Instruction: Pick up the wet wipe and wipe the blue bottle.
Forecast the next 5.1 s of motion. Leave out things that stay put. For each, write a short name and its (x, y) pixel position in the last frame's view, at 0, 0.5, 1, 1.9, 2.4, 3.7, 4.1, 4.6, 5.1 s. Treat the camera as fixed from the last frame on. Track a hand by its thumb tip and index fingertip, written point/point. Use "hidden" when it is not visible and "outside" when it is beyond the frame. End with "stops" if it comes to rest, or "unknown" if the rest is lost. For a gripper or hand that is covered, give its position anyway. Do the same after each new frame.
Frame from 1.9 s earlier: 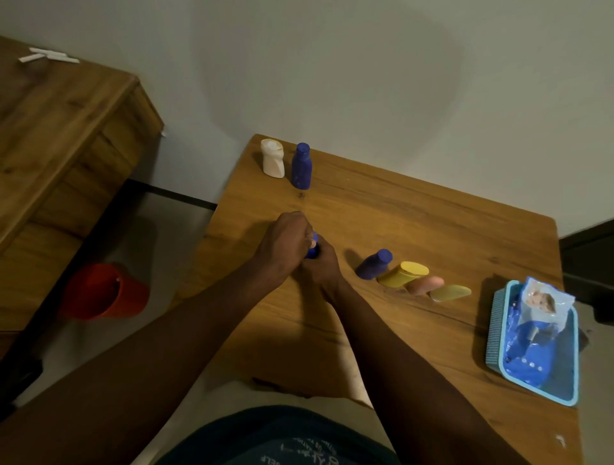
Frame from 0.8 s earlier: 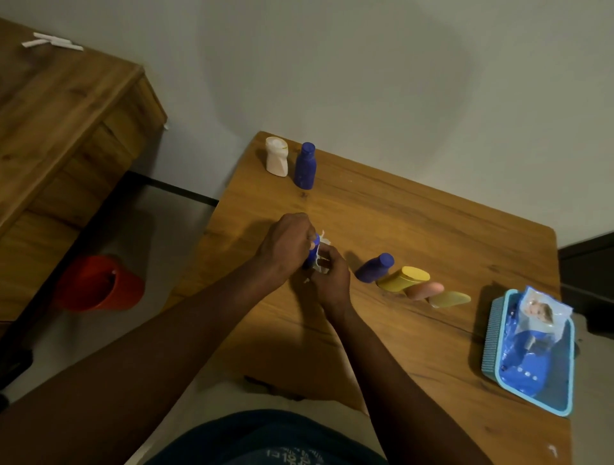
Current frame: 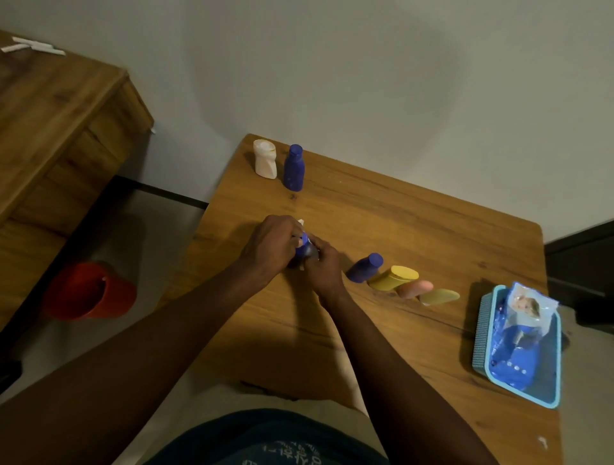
white wet wipe: (309, 245) (310, 244) (305, 229) (308, 231) (310, 229) (303, 230) (308, 231) (313, 248) (307, 256)
blue bottle with flip cap: (302, 247) (301, 248) (294, 257) (296, 256) (296, 255) (296, 258) (296, 257) (297, 252) (299, 252)
left hand: (292, 234)/(298, 234) (294, 237)/(299, 232) (299, 244)/(297, 224) (298, 247)/(301, 212) (299, 246)/(302, 208) (300, 245)/(302, 201) (300, 244)/(304, 202) (298, 239)/(304, 228) (299, 243)/(304, 232)
right hand: (307, 253)/(296, 239) (307, 252)/(295, 248) (313, 260)/(301, 240) (326, 256)/(305, 239) (325, 253)/(307, 232) (317, 253)/(300, 237) (319, 251)/(304, 239) (314, 268)/(299, 263) (313, 266)/(305, 256)

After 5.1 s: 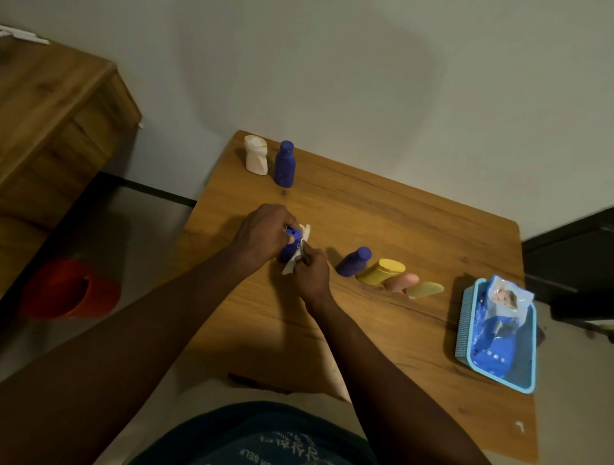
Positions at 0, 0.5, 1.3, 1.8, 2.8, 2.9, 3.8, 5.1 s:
white wet wipe: (298, 250) (295, 260) (320, 265) (384, 248) (400, 246) (399, 246) (376, 224) (314, 179)
blue bottle with flip cap: (291, 244) (292, 247) (289, 247) (321, 255) (332, 256) (332, 256) (330, 252) (330, 252)
left hand: (290, 236)/(295, 226) (294, 232)/(294, 224) (298, 243)/(298, 234) (327, 253)/(331, 243) (339, 251)/(347, 240) (339, 252)/(347, 241) (334, 207)/(340, 198) (293, 149)/(290, 145)
right hand: (304, 260)/(296, 250) (297, 254)/(289, 259) (327, 286)/(317, 277) (395, 255)/(384, 237) (414, 246)/(403, 231) (414, 245)/(405, 232) (388, 231)/(381, 210) (323, 178)/(311, 168)

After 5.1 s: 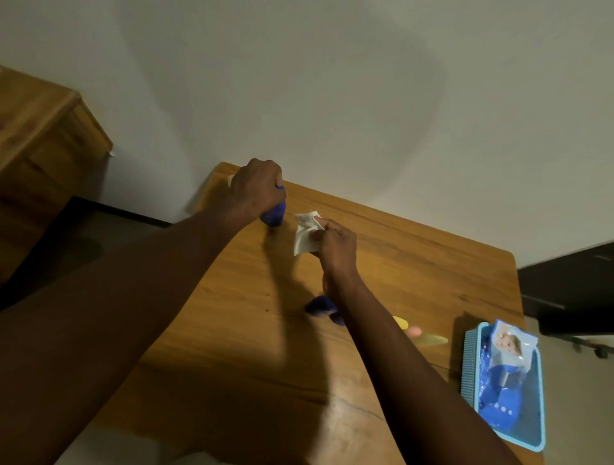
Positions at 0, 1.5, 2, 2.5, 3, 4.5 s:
white wet wipe: (307, 233) (283, 313) (270, 288) (264, 307) (263, 311) (276, 301)
blue bottle with round cap: (274, 208) (262, 308) (258, 309) (261, 296) (261, 297) (262, 308)
left hand: (282, 194)/(279, 190) (268, 291)/(265, 279) (259, 291)/(263, 286) (259, 296)/(267, 297) stops
right hand: (316, 231)/(303, 221) (289, 323)/(274, 326) (272, 313)/(263, 302) (257, 344)/(253, 313) (246, 345)/(254, 297) (251, 339)/(254, 304)

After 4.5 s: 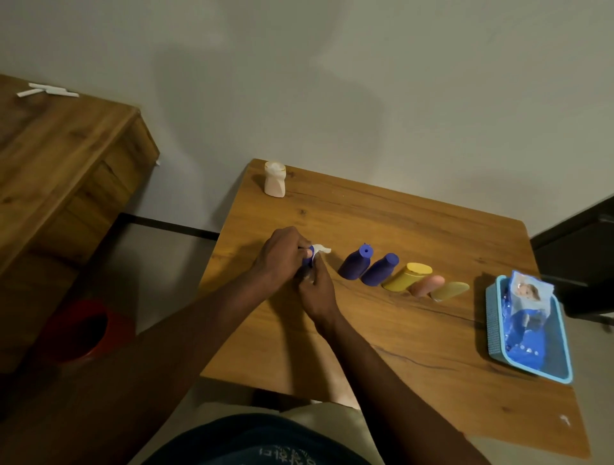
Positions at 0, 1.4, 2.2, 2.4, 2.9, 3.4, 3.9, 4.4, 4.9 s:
white wet wipe: (318, 252) (315, 266) (320, 257) (319, 258) (318, 254) (313, 262) (315, 266) (308, 267) (310, 261)
right hand: (300, 283)/(299, 258) (317, 277)/(303, 267) (308, 277)/(299, 264) (302, 278)/(296, 270) (302, 275)/(296, 261) (304, 280)/(301, 263) (294, 286)/(293, 278) (295, 283)/(292, 276) (293, 272)/(293, 256)

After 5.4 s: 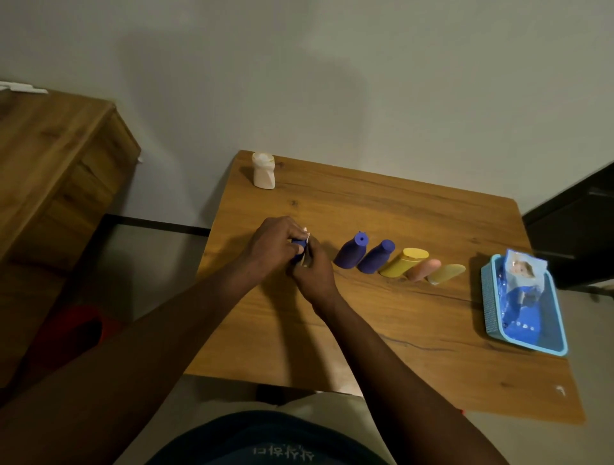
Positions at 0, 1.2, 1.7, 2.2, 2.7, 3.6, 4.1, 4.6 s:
white wet wipe: (307, 247) (304, 250) (308, 249) (313, 247) (304, 265) stops
blue bottle with round cap: (298, 251) (296, 250) (299, 253) (296, 261) stops
right hand: (290, 269)/(291, 241) (295, 292)/(305, 240) (299, 270)/(300, 239) (318, 267)/(307, 260) (293, 289)/(302, 248) (292, 280)/(298, 254) (301, 282)/(303, 257) (291, 286)/(297, 250)

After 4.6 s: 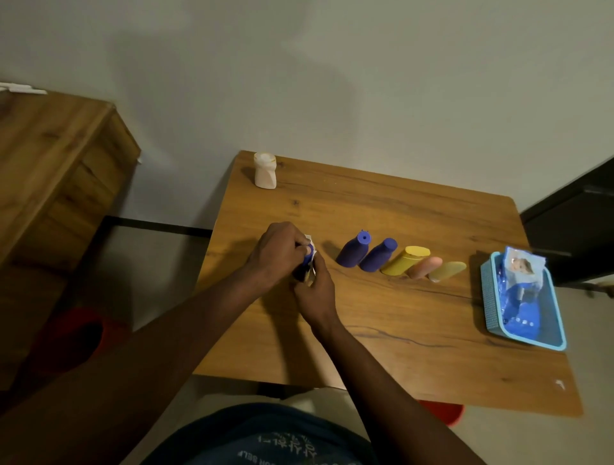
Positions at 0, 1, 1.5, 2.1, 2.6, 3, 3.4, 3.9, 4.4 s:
white wet wipe: (311, 261) (318, 260) (315, 257) (312, 263) (310, 247) (305, 234) (303, 232) (305, 272) (310, 254)
right hand: (296, 285)/(301, 249) (300, 292)/(300, 271) (298, 292)/(299, 271) (313, 276)/(307, 270) (301, 271)/(293, 252) (297, 280)/(295, 244) (290, 278)/(293, 245) (295, 291)/(295, 272) (290, 279)/(292, 272)

